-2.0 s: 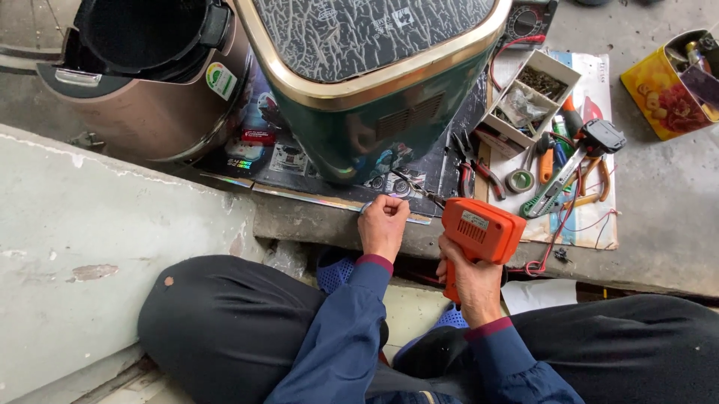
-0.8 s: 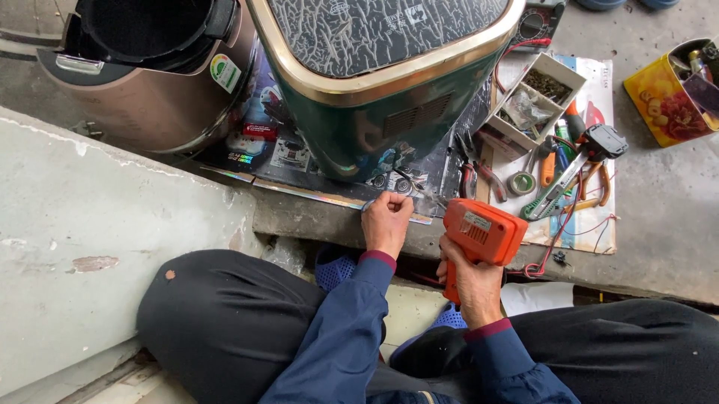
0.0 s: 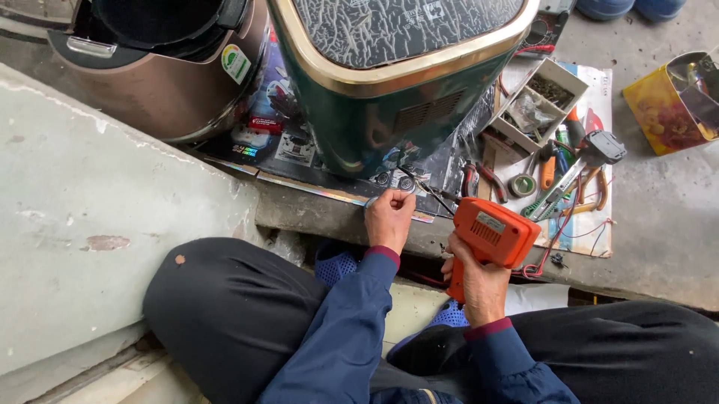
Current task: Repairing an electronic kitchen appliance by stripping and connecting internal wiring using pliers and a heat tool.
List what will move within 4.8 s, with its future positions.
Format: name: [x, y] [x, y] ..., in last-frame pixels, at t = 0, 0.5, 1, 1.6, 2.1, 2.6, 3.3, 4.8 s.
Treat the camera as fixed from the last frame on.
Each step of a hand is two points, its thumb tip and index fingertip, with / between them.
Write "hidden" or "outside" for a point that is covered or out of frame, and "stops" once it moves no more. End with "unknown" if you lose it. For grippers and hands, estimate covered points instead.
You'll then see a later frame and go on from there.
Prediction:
orange soldering gun: [490, 236] [483, 232] [483, 233] [483, 232] [484, 231] [483, 232] [484, 231] outside
green spool of solder wire: [371, 203] [371, 202] [371, 203] [370, 202] [371, 202] [370, 202] [371, 203] [357, 192]
right hand: [455, 232]/[456, 245] [447, 237]/[453, 243] [448, 233]/[449, 250] [448, 234]/[451, 248] [449, 234]/[453, 246] [448, 235]/[452, 247] [448, 230]/[450, 247] outside

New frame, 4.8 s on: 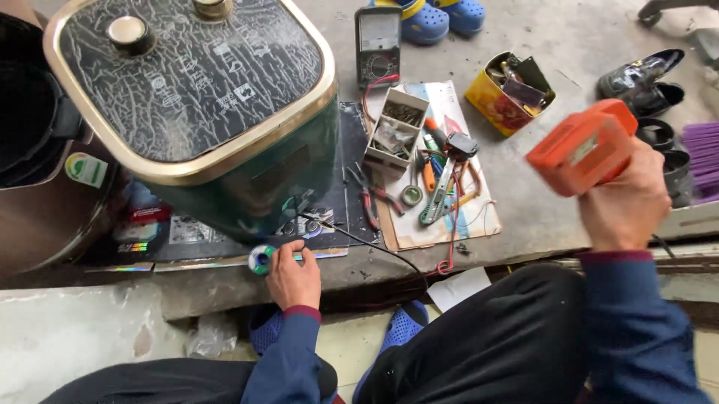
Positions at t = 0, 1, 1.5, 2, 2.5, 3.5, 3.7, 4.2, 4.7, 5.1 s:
orange soldering gun: [584, 149] [548, 199] stops
roll of black electrical tape: [411, 195] [411, 195] [411, 195] [411, 195] [411, 195] [411, 195] [411, 195] [411, 195] [429, 184] [452, 152]
black power cord: [359, 239] [356, 248] [344, 240] [346, 236] [343, 236] [371, 236] [389, 238] [425, 235] stops
left hand: [305, 253]/[302, 247] [310, 244]/[309, 235] [320, 231]/[319, 230] [324, 227]/[322, 232] [324, 228]/[322, 232] [318, 234]/[320, 232] [317, 236]/[322, 239] [342, 245]/[339, 247] [402, 200]/[400, 202] [472, 190]/[485, 112]

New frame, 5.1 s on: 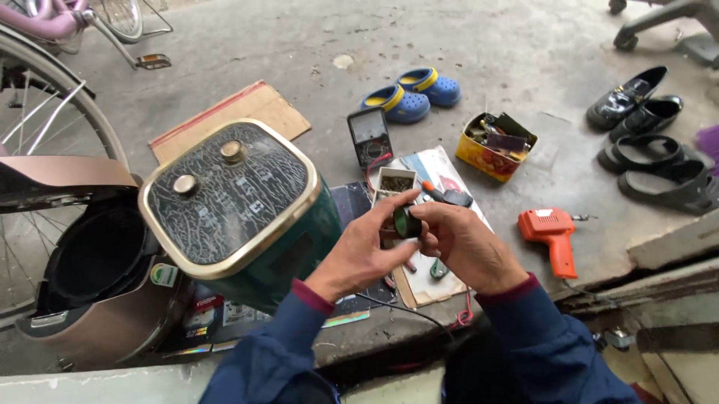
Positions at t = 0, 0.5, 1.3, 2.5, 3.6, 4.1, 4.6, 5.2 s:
roll of black electrical tape: [407, 221] [396, 206] [405, 202] [407, 199] [406, 205] [408, 206] [406, 214] [402, 210]
left hand: [415, 253]/[416, 190] [413, 221]/[397, 184] [404, 202]/[413, 199] [405, 205]/[403, 202] [408, 202]/[399, 186] [413, 207]/[408, 188] [406, 202]/[405, 194] [394, 192]/[392, 196]
right hand: [418, 209]/[410, 217] [411, 206]/[398, 204] [414, 202]/[406, 200] [415, 212]/[411, 201] [410, 214]/[408, 201] [416, 212]/[412, 199] [415, 215]/[410, 206] [397, 224]/[398, 218]

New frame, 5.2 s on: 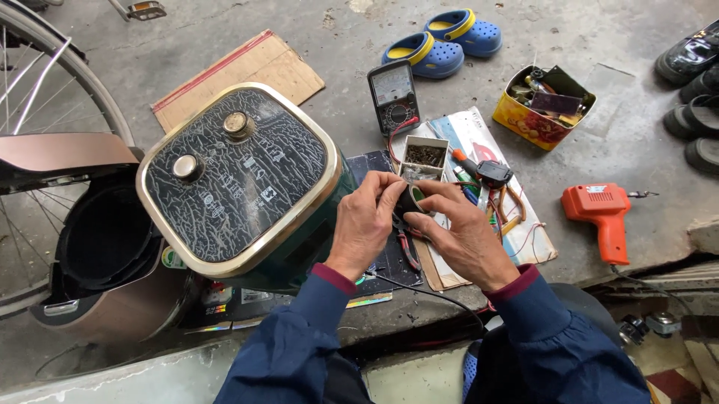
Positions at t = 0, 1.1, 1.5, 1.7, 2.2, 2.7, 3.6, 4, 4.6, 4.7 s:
roll of black electrical tape: [412, 202] [463, 249] [462, 256] [460, 257] [453, 262] [441, 266] [402, 255] [417, 261] [423, 268] [422, 266]
green utility knife: hidden hidden hidden hidden hidden hidden [501, 264] [461, 317] [456, 328] [453, 326]
left hand: [403, 183]/[401, 187] [378, 229]/[378, 228] [355, 287]/[348, 279] [383, 291]/[385, 255] [412, 288]/[430, 295] [423, 304]/[422, 303] [399, 285]/[402, 283] [409, 295]/[409, 292] stops
right hand: [408, 219]/[408, 211] [455, 252]/[453, 255] [444, 274]/[449, 266] [439, 292]/[439, 278] [434, 290]/[432, 266] [435, 285]/[429, 267] [485, 262]/[489, 251] [457, 301]/[432, 283] [440, 307]/[426, 281] [438, 304]/[426, 279]

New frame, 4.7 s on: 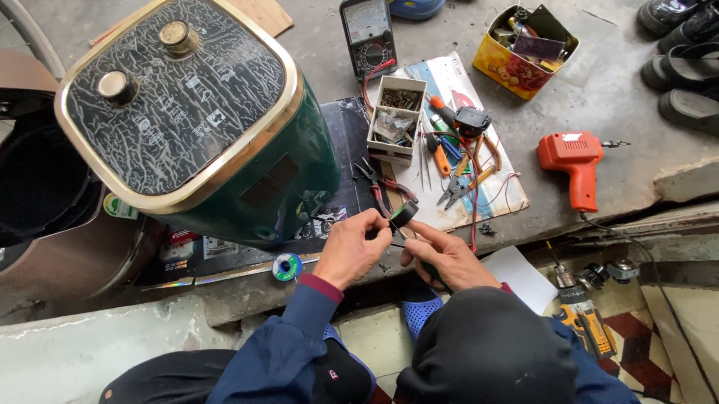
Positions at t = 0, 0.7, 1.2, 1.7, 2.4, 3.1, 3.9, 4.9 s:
roll of black electrical tape: [402, 213] [405, 209] [403, 210] [449, 169] [445, 153] stops
green utility knife: [429, 267] [425, 256] [420, 258] [442, 189] [442, 204] [443, 220] stops
cut strip of black tape: hidden hidden hidden [369, 231] [349, 277] [335, 259] [332, 232] [337, 231]
black power cord: [397, 246] [397, 246] [397, 246] [397, 246] [397, 246] [397, 246] [315, 223] [323, 225]
left hand: [388, 235]/[388, 233] [385, 227]/[387, 228] [387, 232]/[387, 231] [368, 238]/[371, 232] [343, 269]/[350, 253] [345, 282]/[319, 254] [324, 240]/[318, 228] [337, 231]/[338, 230]
right hand: [415, 243]/[404, 220] [414, 232]/[404, 213] [409, 237]/[398, 219] [437, 199]/[442, 176] [346, 250]/[346, 241] [331, 243]/[337, 239] [333, 228]/[336, 225] [334, 229]/[338, 229]

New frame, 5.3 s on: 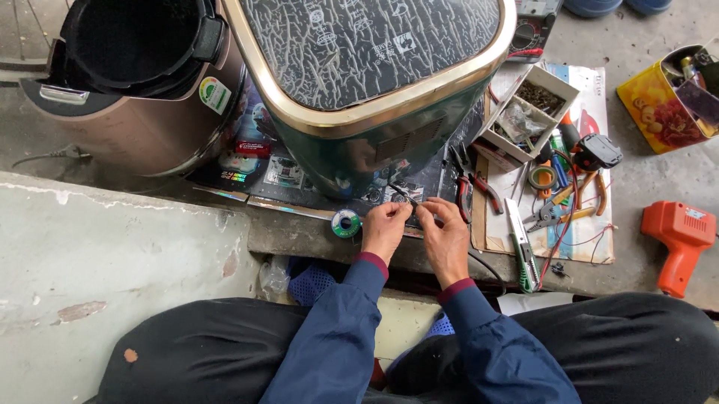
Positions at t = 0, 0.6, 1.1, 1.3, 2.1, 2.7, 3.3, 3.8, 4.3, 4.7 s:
left hand: [411, 207]/[409, 208] [408, 206]/[407, 208] [406, 205]/[407, 208] [405, 208]/[408, 206] [402, 211]/[403, 211] [407, 208]/[404, 210] [399, 208]/[385, 202] [403, 206]/[399, 209] [403, 204]/[404, 213] [408, 198]/[410, 212]

